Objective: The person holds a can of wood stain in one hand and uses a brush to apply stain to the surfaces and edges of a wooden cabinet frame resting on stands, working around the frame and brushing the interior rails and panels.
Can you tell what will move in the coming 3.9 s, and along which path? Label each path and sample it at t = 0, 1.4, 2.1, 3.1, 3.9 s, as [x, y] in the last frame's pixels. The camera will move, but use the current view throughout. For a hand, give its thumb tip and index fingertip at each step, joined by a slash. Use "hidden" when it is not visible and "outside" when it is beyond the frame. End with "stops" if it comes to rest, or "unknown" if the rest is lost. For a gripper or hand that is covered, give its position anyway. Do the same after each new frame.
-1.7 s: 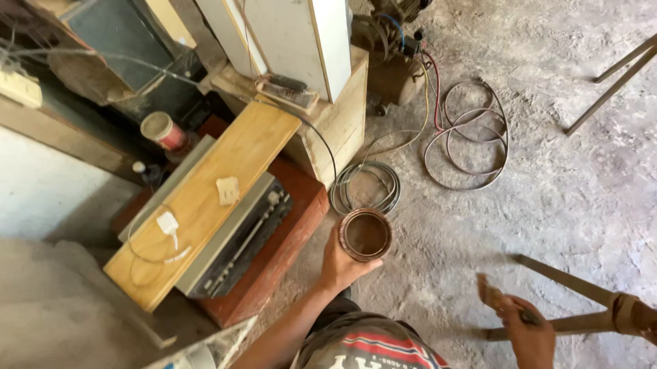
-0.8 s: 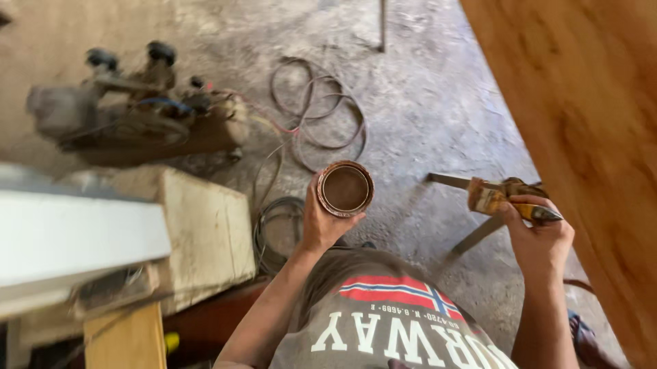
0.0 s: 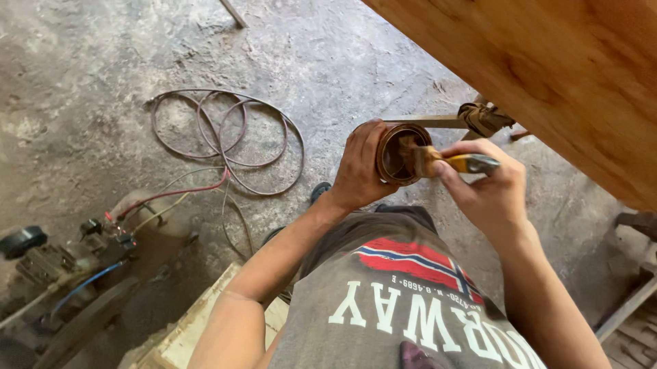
open can of wood stain: [401, 154] [422, 133] [471, 150] [548, 139] [561, 151]
yellow-handled paintbrush: [448, 161] [495, 149] [542, 212] outside outside
left hand: [398, 176]/[381, 125] [422, 159]/[405, 96] [462, 178]/[473, 107] [532, 182]/[551, 109] [549, 188]/[568, 117]
right hand: [437, 166]/[446, 154] [492, 144]/[499, 141] [551, 212]/[557, 209] outside outside

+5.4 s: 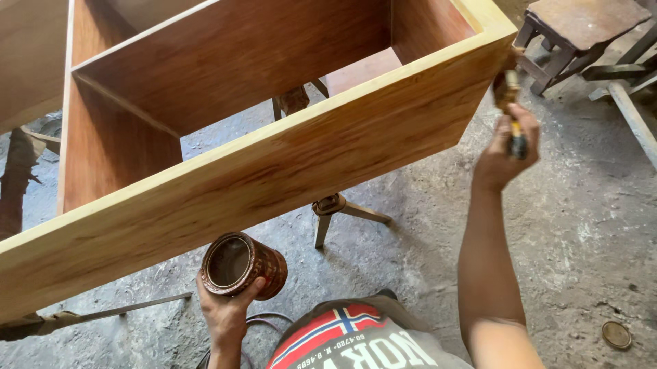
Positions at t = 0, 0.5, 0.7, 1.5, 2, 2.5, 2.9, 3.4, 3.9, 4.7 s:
open can of wood stain: [241, 265] [240, 262] [242, 260] [194, 273] [155, 295] [159, 295] [162, 297] [180, 290] [255, 260] [357, 199]
yellow-handled paintbrush: [510, 108] [347, 148] [312, 160] [222, 213] [195, 212] [159, 183] [283, 109] [211, 159] [487, 70] [649, 195]
left hand: [261, 280]/[222, 257] [260, 277]/[220, 255] [265, 272]/[226, 250] [217, 285]/[174, 263] [178, 305]/[139, 286] [179, 307]/[146, 288] [181, 307]/[148, 291] [198, 303]/[166, 281] [276, 274]/[239, 251] [371, 224]/[345, 185]
right hand: [507, 119]/[507, 111] [346, 165]/[344, 161] [322, 179]/[316, 171] [242, 230]/[226, 226] [207, 224]/[189, 238] [150, 180]/[158, 180] [273, 98]/[272, 103] [205, 151]/[207, 165] [482, 71]/[493, 68] outside

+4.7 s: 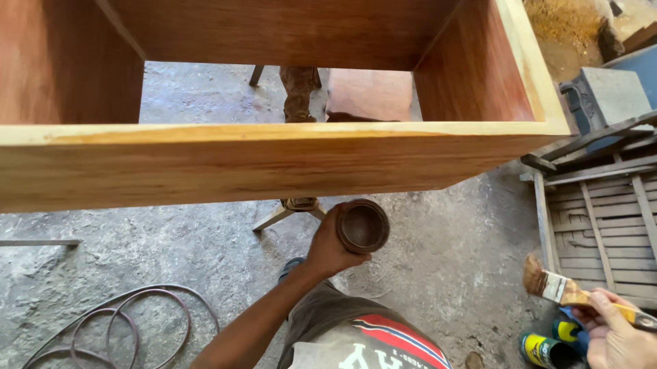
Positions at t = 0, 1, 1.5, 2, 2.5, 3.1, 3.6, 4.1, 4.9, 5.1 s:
open can of wood stain: [361, 227] [378, 234] [383, 234] [384, 228] [389, 225] [411, 218] [461, 220] [467, 209] [556, 225] [558, 233]
yellow-handled paintbrush: [587, 298] [614, 176] [388, 135] [514, 124] [417, 133] [594, 126] [610, 116] [650, 109] [635, 57] [642, 86]
left hand: [369, 259]/[352, 206] [369, 261]/[377, 215] [372, 263]/[383, 212] [377, 257]/[380, 200] [387, 255]/[380, 199] [413, 249]/[405, 194] [483, 246]/[445, 206] [496, 225]/[448, 201] [564, 215]/[546, 235] [564, 218]/[548, 246]
right hand: [600, 295]/[598, 294] [630, 170]/[636, 173] [388, 139]/[392, 128] [493, 136]/[501, 123] [413, 153]/[416, 141] [581, 132]/[589, 119] [601, 121]/[604, 113] [645, 100]/[647, 99] [631, 69]/[634, 56] [645, 107]/[637, 98]

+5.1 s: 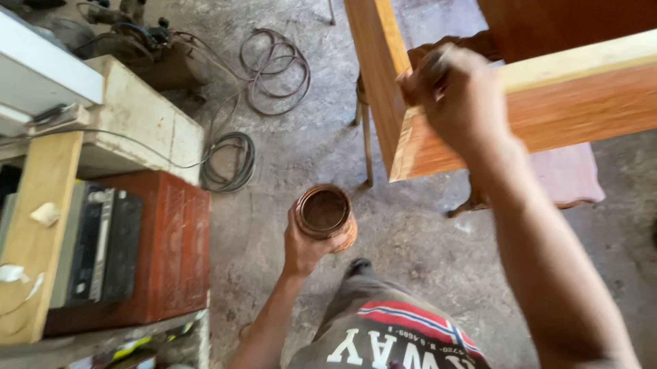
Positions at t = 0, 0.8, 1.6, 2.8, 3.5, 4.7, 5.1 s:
open can of wood stain: [325, 215] [320, 188] [299, 191] [292, 224] [307, 288] [279, 266] [279, 251]
yellow-handled paintbrush: [426, 75] [498, 39] [426, 168] [423, 173] [399, 197] [419, 161] [425, 159]
left hand: [344, 229]/[310, 198] [341, 206]/[309, 171] [320, 207]/[284, 177] [316, 237]/[271, 213] [336, 296]/[284, 284] [304, 275]/[254, 260] [305, 261]/[258, 243]
right hand: [396, 71]/[414, 83] [477, 32]/[488, 36] [425, 176]/[416, 172] [425, 186]/[419, 183] [407, 208]/[396, 203] [412, 176]/[413, 168] [419, 180]/[415, 171]

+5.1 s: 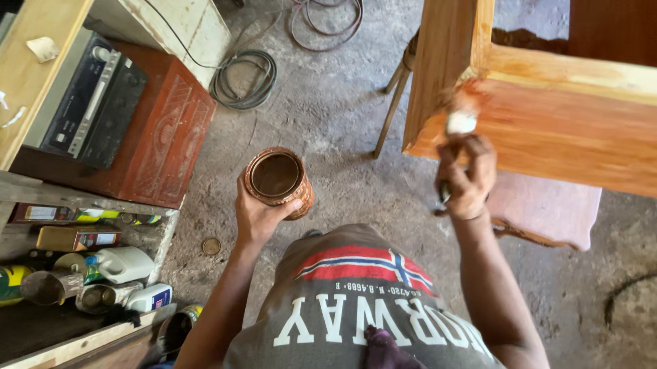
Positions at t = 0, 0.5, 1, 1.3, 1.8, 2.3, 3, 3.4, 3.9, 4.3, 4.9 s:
open can of wood stain: [278, 180] [282, 178] [281, 183] [286, 177] [287, 173] [287, 166] [282, 174] [266, 171] [302, 167] [351, 169] [463, 195]
yellow-handled paintbrush: [456, 147] [414, 176] [451, 150] [443, 146] [458, 126] [624, 152] [426, 91] [382, 160] [593, 52] outside [645, 230]
left hand: [300, 199]/[261, 164] [300, 195]/[262, 161] [302, 199]/[263, 166] [305, 195]/[267, 162] [305, 187]/[271, 156] [305, 185]/[269, 149] [301, 191]/[269, 159] [282, 194]/[256, 157] [313, 189]/[292, 147] [362, 192]/[337, 150] [475, 222]/[451, 173]
right hand: [438, 165]/[441, 154] [417, 188]/[409, 177] [446, 158]/[446, 154] [444, 148]/[438, 140] [438, 157]/[439, 133] [613, 161]/[623, 144] [403, 124]/[407, 104] [377, 159]/[380, 154] [600, 28]/[602, 35] outside [639, 224]/[643, 222]

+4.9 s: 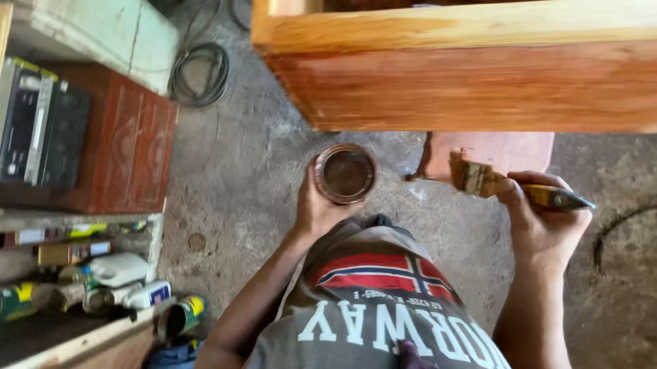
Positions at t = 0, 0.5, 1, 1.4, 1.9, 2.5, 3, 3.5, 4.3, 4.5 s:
open can of wood stain: [345, 174] [359, 178] [366, 152] [362, 131] [345, 133] [331, 144] [330, 148] [321, 143] [330, 144] [344, 146]
yellow-handled paintbrush: [515, 187] [363, 177] [450, 156] [619, 130] [425, 15] outside outside outside [508, 88] [439, 59]
left hand: [362, 200]/[328, 154] [372, 199]/[337, 152] [378, 178]/[338, 127] [378, 165]/[345, 105] [368, 158]/[336, 109] [350, 170]/[319, 122] [350, 170]/[315, 125] [341, 166]/[303, 120] [351, 171]/[321, 123] [364, 174]/[336, 123]
right hand: [507, 181]/[515, 178] [351, 177]/[355, 168] [446, 149]/[452, 147] [644, 134]/[636, 137] [406, 17]/[429, 51] outside outside [294, 21]/[310, 19] [499, 89]/[505, 70] [435, 68]/[447, 63]

